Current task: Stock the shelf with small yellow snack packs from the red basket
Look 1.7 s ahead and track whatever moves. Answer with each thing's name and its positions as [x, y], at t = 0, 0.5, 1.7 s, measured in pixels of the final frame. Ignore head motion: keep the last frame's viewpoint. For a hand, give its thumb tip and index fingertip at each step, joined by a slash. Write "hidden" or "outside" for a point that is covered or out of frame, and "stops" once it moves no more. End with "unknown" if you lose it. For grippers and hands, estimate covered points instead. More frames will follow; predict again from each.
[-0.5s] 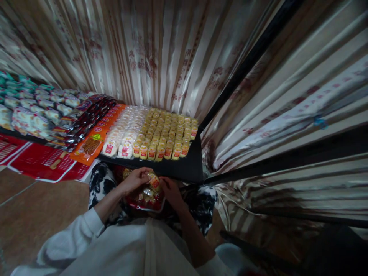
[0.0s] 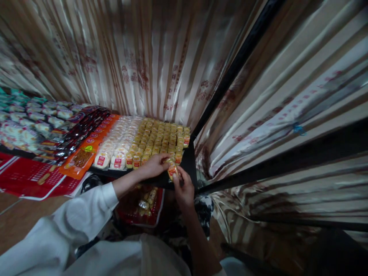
small yellow snack pack: [173, 170] [196, 148] [191, 142]
left hand: [170, 165]/[175, 159] [193, 144]/[198, 141] [188, 140]/[189, 140]
right hand: [175, 175]/[177, 167] [193, 152]/[199, 146] [187, 152]/[191, 146]

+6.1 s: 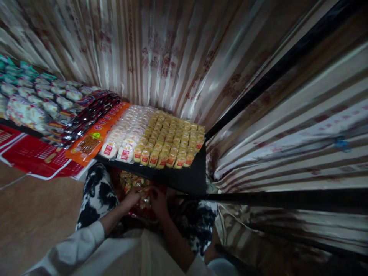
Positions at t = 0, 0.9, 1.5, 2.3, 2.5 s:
small yellow snack pack: [145, 198] [160, 183] [202, 163] [201, 151] [200, 150]
right hand: [151, 194]/[148, 188] [169, 194]/[167, 187] [200, 173]/[209, 164] [197, 155]/[202, 154] [196, 155]/[200, 154]

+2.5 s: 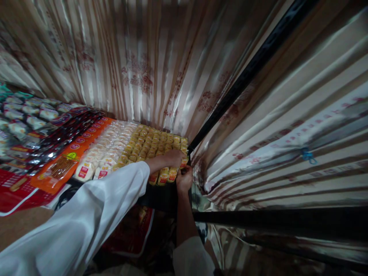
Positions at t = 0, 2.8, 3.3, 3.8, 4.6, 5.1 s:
small yellow snack pack: hidden hidden hidden [120, 229] [139, 214] [171, 199]
right hand: [180, 168]/[184, 166] [130, 213]/[128, 212] [131, 211]/[130, 212] [128, 220]/[127, 216] [137, 224]/[140, 209] [169, 206]/[173, 194]

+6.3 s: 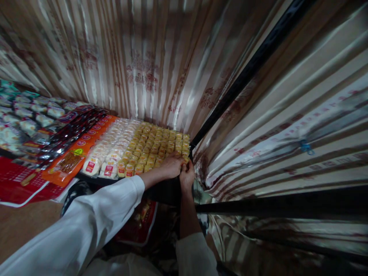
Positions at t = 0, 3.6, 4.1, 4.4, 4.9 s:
small yellow snack pack: hidden hidden [129, 212] [130, 211] [144, 207]

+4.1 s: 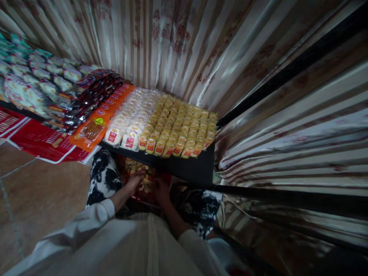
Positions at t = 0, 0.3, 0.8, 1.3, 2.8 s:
small yellow snack pack: [148, 182] [150, 181] [166, 180] [199, 169] [208, 147]
left hand: [145, 177]/[145, 173] [145, 183]/[147, 175] [163, 190]/[163, 179] [188, 178]/[193, 170] [198, 162]/[198, 156]
right hand: [155, 186]/[152, 181] [157, 186]/[160, 176] [170, 184]/[176, 173] [197, 175]/[205, 167] [205, 151]/[212, 145]

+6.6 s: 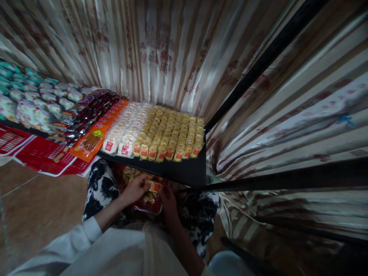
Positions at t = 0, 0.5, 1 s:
small yellow snack pack: [155, 186] [185, 175] [201, 160]
left hand: [149, 184]/[152, 179] [184, 176]/[190, 170] [198, 166]/[204, 158]
right hand: [160, 189]/[160, 185] [177, 183]/[185, 174] [196, 166]/[202, 160]

